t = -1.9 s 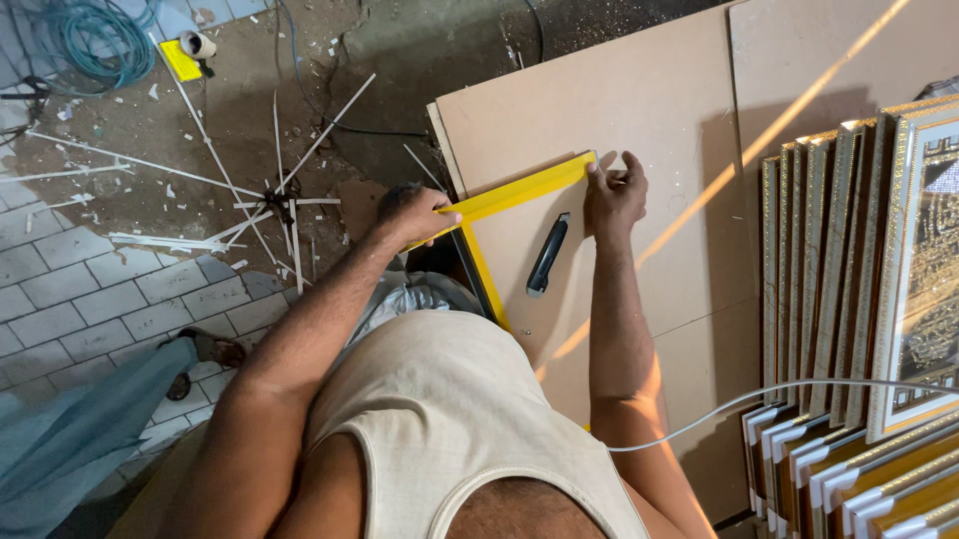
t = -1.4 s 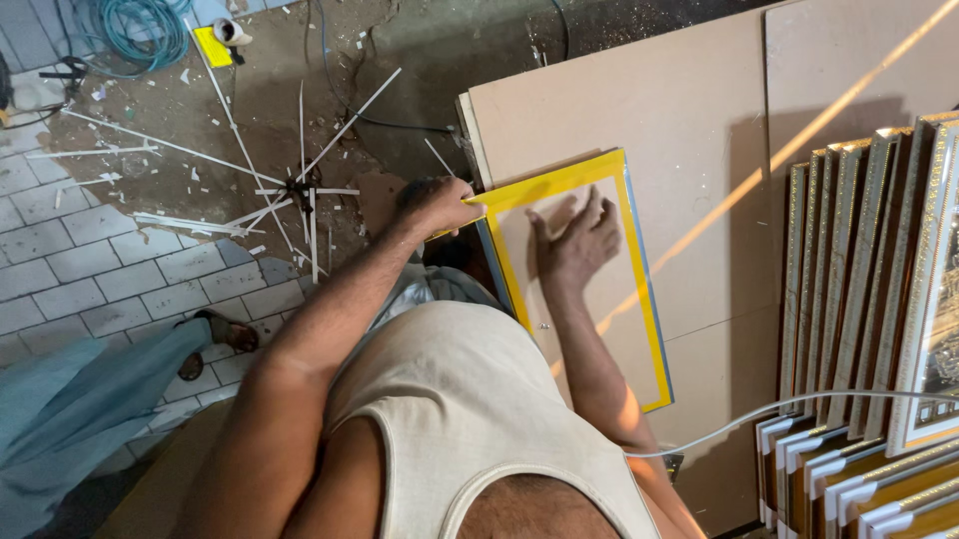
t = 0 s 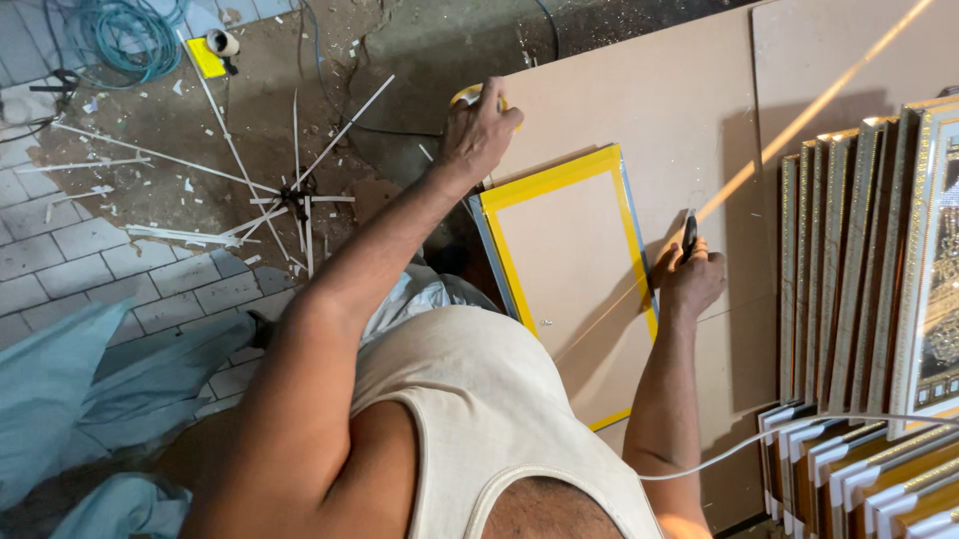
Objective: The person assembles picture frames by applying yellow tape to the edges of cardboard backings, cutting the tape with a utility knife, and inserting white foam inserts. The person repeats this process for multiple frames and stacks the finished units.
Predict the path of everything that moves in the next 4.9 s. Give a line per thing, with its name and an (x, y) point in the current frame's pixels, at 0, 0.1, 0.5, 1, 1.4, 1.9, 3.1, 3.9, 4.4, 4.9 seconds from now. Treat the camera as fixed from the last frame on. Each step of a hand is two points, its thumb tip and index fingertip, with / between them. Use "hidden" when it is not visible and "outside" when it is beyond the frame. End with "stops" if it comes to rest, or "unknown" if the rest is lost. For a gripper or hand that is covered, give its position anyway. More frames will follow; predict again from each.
picture frame with yellow-taped back: (569, 292) (569, 292) (587, 294) (585, 293) (591, 293) (577, 296) (676, 422) (677, 397) (689, 404) (689, 405)
yellow tape roll: (477, 108) (498, 97) stops
white paper corner protector: hidden hidden hidden hidden hidden hidden hidden hidden (705, 497) (720, 516)
left hand: (513, 122)/(507, 123) (531, 120)/(530, 118) (520, 197)/(515, 182) (498, 210)/(489, 202) (484, 207)/(482, 196) (517, 264)/(536, 236) (652, 434)/(686, 442) outside outside (731, 533)/(753, 538)
right hand: (673, 245)/(692, 243) (668, 236)/(683, 233) (529, 209)/(523, 188) (595, 163)/(597, 159) (479, 225)/(500, 197) (641, 310)/(673, 308) outside outside (693, 517)/(700, 522) (691, 503)/(697, 506)

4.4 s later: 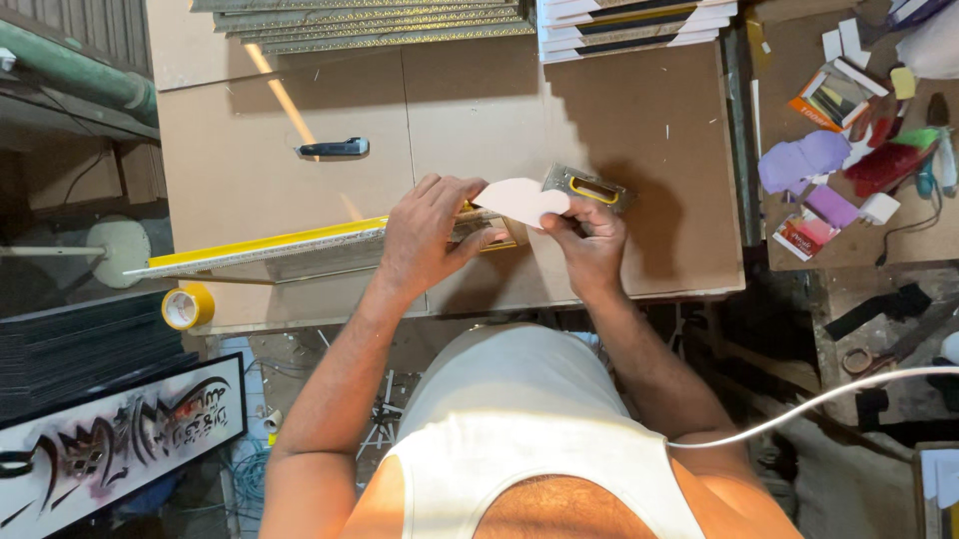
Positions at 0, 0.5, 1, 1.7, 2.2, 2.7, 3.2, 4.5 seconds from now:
picture frame with yellow-taped back: (315, 252) (325, 246) (309, 264) (366, 279) (365, 275) (362, 277) (365, 281) (376, 289)
metal staple gun: (587, 190) (587, 190) (587, 190) (587, 190) (582, 190) (555, 261) (541, 258) (603, 222)
white paper corner protector: (518, 199) (507, 202) (505, 229) (507, 264) (516, 248) (517, 246) (519, 246) hidden
left hand: (500, 232)/(483, 191) (486, 213)/(483, 193) (488, 249)/(489, 223) (416, 320)/(416, 287) (518, 267)/(511, 240) (519, 266)/(513, 239) (522, 271)/(517, 241) (388, 329)/(344, 312)
right hand: (545, 215)/(555, 206) (524, 216)/(536, 206) (499, 242)/(518, 223) (520, 268)/(517, 264) (538, 240)/(533, 222) (542, 269)/(568, 265) (524, 269)/(554, 266) (709, 163)/(732, 148)

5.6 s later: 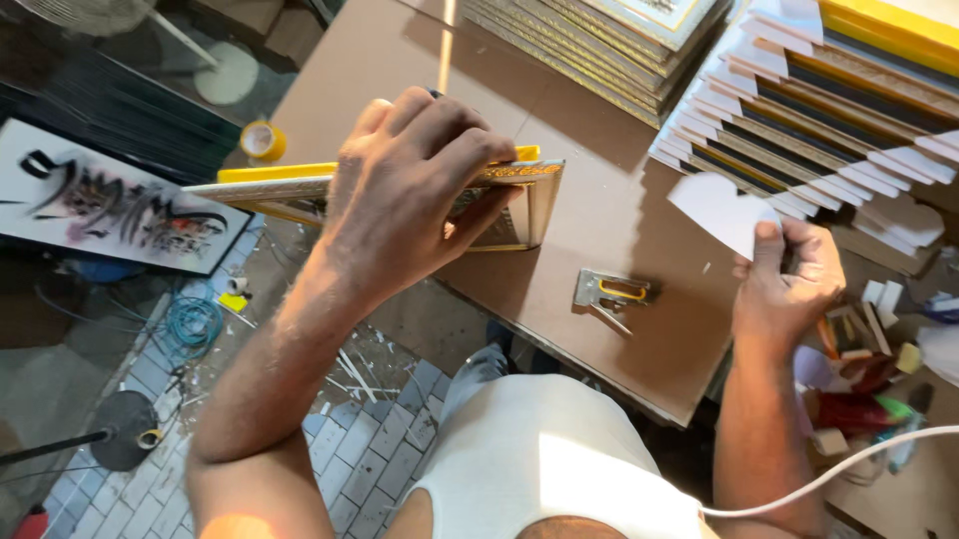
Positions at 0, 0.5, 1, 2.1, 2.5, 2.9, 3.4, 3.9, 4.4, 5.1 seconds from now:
picture frame with yellow-taped back: (390, 202) (412, 204) (401, 203) (432, 231) (431, 226) (439, 237) (445, 237) (432, 230) (440, 220) (430, 193)
metal staple gun: (611, 293) (611, 293) (611, 293) (611, 293) (595, 286) (587, 312) (581, 312) (652, 300) stops
white paper corner protector: (722, 210) (525, 149) (534, 170) (544, 306) (554, 301) (555, 300) (557, 298) (549, 285) hidden hidden
left hand: (511, 191)/(501, 152) (506, 165)/(484, 117) (505, 184)/(504, 150) (489, 334)/(507, 298) (555, 320)/(551, 294) (558, 316)/(552, 295) (566, 312)/(560, 290) (412, 276)/(373, 258) (441, 212)/(426, 216) (558, 272)/(555, 246)
right hand: (761, 228)/(766, 237) (560, 174)/(589, 157) (551, 184)/(587, 170) (562, 317)/(556, 311) (589, 310)/(591, 282) (593, 326)/(611, 321) (565, 315)/(592, 321) (535, 341)/(533, 303) (718, 318)/(741, 315) (777, 355)/(784, 360)

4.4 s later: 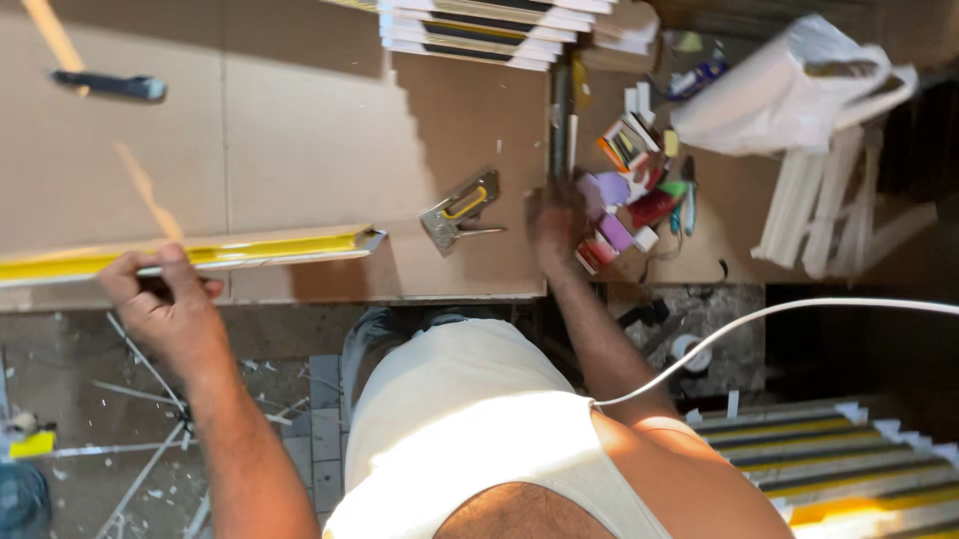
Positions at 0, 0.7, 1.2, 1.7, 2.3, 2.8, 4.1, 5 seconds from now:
picture frame with yellow-taped back: (180, 258) (112, 257) (110, 230) (111, 231) (77, 264) (189, 279) (197, 265) (193, 274)
metal staple gun: (462, 211) (462, 211) (462, 211) (462, 211) (462, 211) (462, 211) (396, 258) (463, 227)
white paper corner protector: hidden hidden hidden hidden hidden (308, 153) (297, 126) (289, 123)
white paper corner protector: hidden hidden (391, 176) (363, 186) (365, 231) (368, 275) (387, 246) (377, 225)
left hand: (171, 250)/(156, 262) (350, 251)/(328, 226) (352, 215)/(330, 168) (339, 199)/(336, 177) (343, 245)/(345, 225) (249, 333)/(255, 289) (387, 267)/(384, 239) (61, 365)/outside
right hand: (530, 190)/(546, 177) (587, 195)/(593, 195) (414, 200)/(426, 192) (382, 197)/(397, 191) (354, 247)/(374, 226) (386, 279)/(379, 273) (401, 270)/(423, 262) (368, 281)/(346, 249)

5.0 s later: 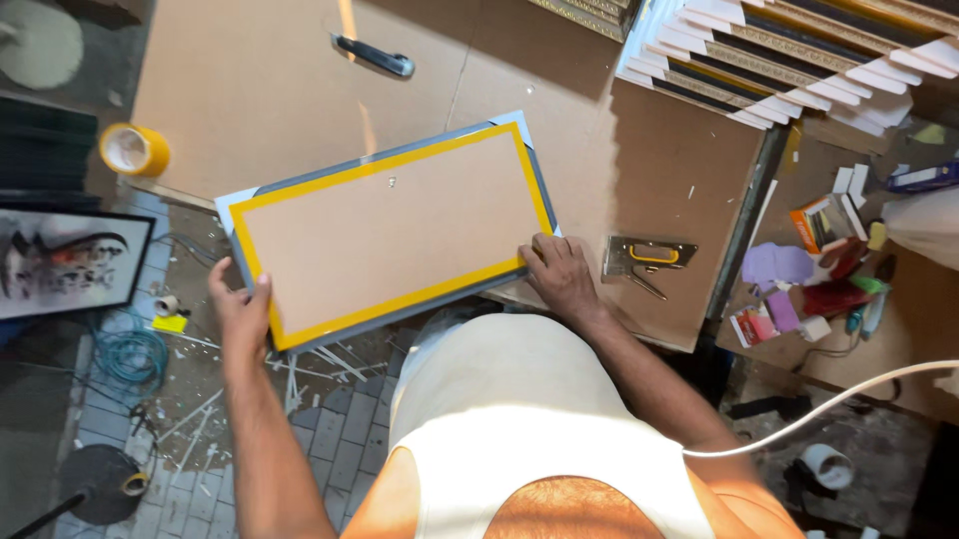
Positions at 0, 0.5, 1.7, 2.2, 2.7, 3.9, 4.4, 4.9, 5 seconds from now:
picture frame with yellow-taped back: (390, 232) (403, 284) (452, 196) (469, 209) (377, 320) (404, 212) (415, 224) stops
metal staple gun: (647, 259) (647, 259) (647, 259) (647, 259) (647, 259) (647, 259) (606, 278) (578, 278) (576, 277)
white paper corner protector: (231, 207) (102, 383) hidden hidden hidden (275, 166) hidden hidden hidden
white paper corner protector: (556, 235) (575, 317) (117, 188) (124, 205) (173, 391) (448, 358) stops
white paper corner protector: hidden hidden (682, 152) (604, 126) (604, 327) (555, 270) stops
left hand: (270, 276)/(228, 254) (400, 392)/(405, 368) (583, 181)/(591, 116) (574, 173)/(574, 123) (555, 343)/(577, 321) (556, 290)/(552, 260) stops
right hand: (527, 283)/(523, 249) (557, 225)/(568, 181) (727, 196)/(759, 177) (607, 151)/(653, 125) (561, 351)/(597, 295) (572, 287)/(561, 275) (610, 288)/(626, 279) (568, 289)/(593, 283) (564, 287)/(591, 282)

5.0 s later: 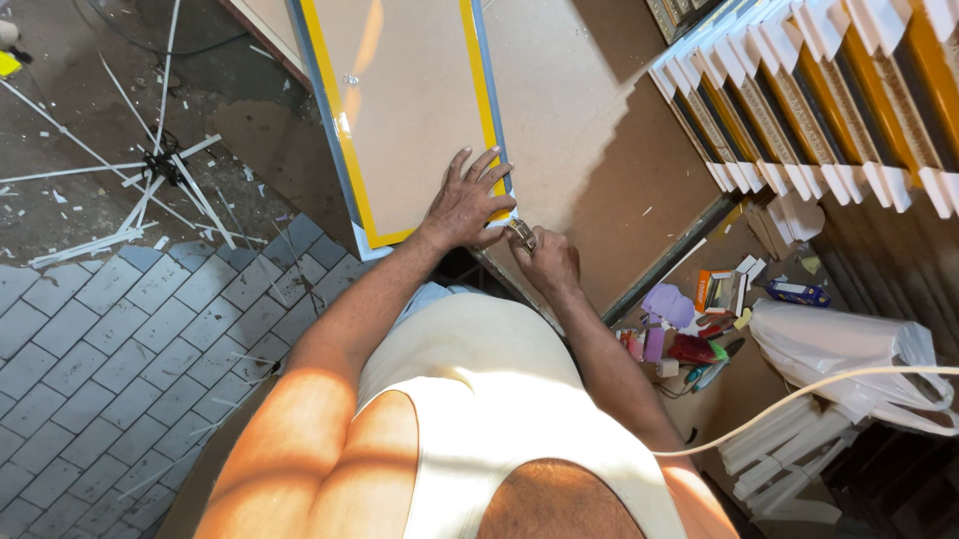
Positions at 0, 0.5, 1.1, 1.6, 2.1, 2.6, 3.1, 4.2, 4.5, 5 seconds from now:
picture frame with yellow-taped back: (405, 97) (399, 82) outside outside outside outside outside hidden hidden hidden
gold calligraphy picture frame: outside outside outside outside outside outside outside (525, 59) (460, 44) (394, 26)
yellow tape roll: outside outside outside outside outside outside outside outside outside (278, 159)
metal staple gun: (521, 234) (588, 239) stops
white paper corner protector: (369, 246) (371, 251) (611, 254) outside outside outside outside hidden hidden hidden
white paper corner protector: (503, 216) (507, 217) (878, 120) outside outside outside outside hidden hidden hidden
left hand: (502, 231)/(509, 209) (375, 171)/(351, 163) (435, 216)/(442, 174) (411, 166)/(418, 136) (400, 41)/(410, 18) outside outside outside outside (283, 153)/(267, 130)
right hand: (507, 236)/(530, 245) (508, 245)/(528, 212) (750, 179)/(714, 173) outside outside (949, 57)/(853, 80) outside (581, 208)/(601, 191) (547, 164)/(561, 141) (490, 156)/(464, 128)

